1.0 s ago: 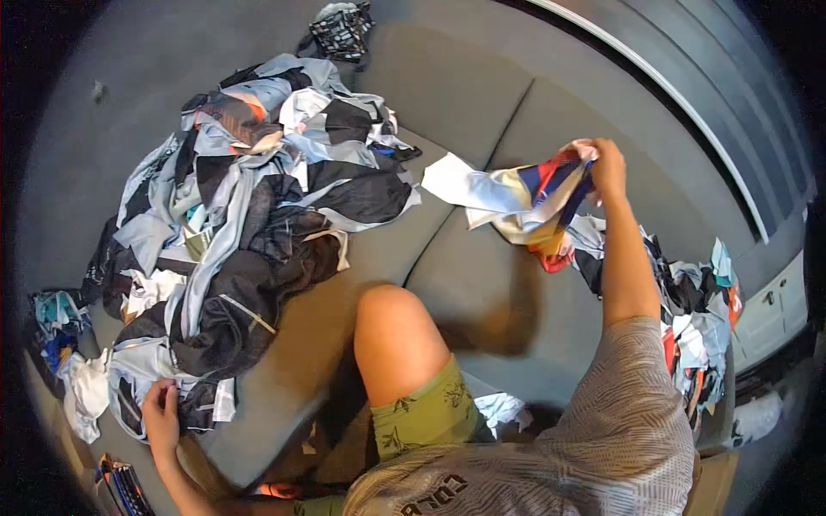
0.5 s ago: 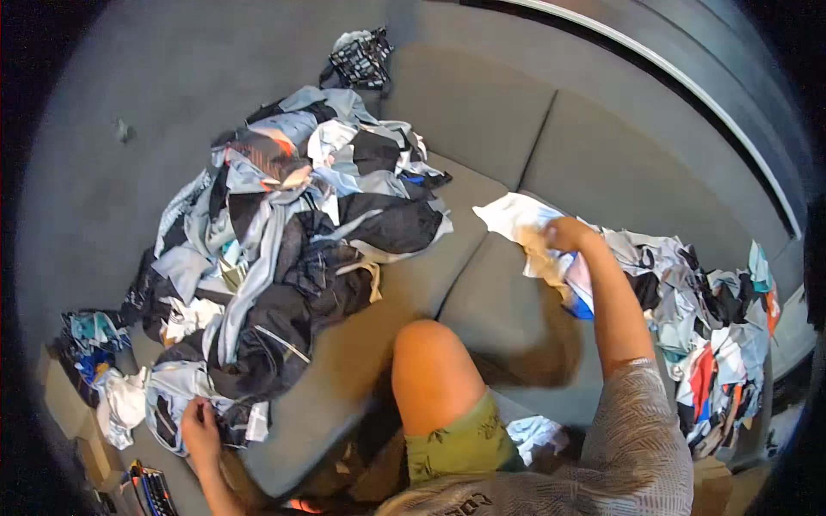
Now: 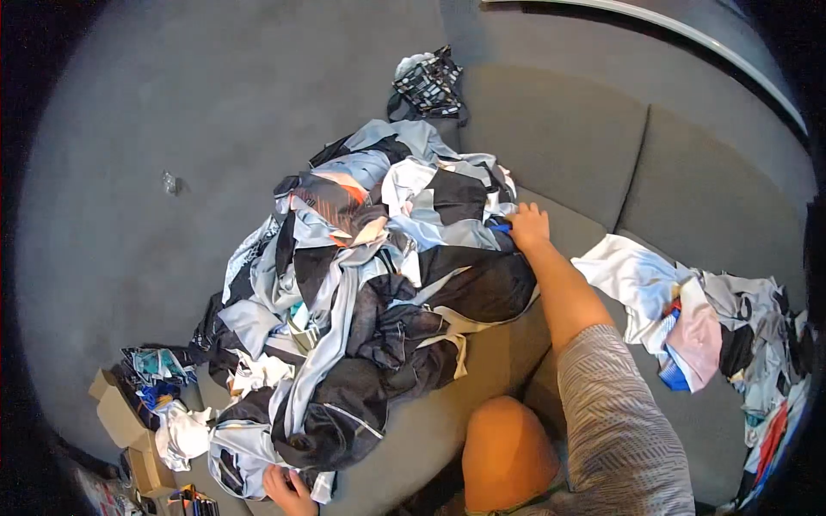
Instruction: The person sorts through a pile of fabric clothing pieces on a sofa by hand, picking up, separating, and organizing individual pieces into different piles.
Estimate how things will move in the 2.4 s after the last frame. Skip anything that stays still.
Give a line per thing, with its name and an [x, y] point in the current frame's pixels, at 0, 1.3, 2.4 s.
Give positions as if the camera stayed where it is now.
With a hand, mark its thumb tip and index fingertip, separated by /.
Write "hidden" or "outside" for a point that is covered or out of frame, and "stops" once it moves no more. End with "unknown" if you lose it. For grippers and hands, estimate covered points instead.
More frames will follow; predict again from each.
bunch of black and light gray fabric: [307, 423] [294, 435] [299, 423]
left hand: [291, 474]/[280, 467] [286, 482]/[277, 472] [272, 467]/[264, 454]
right hand: [513, 222]/[510, 215] [683, 298]/[687, 280] [336, 365]/[322, 340]

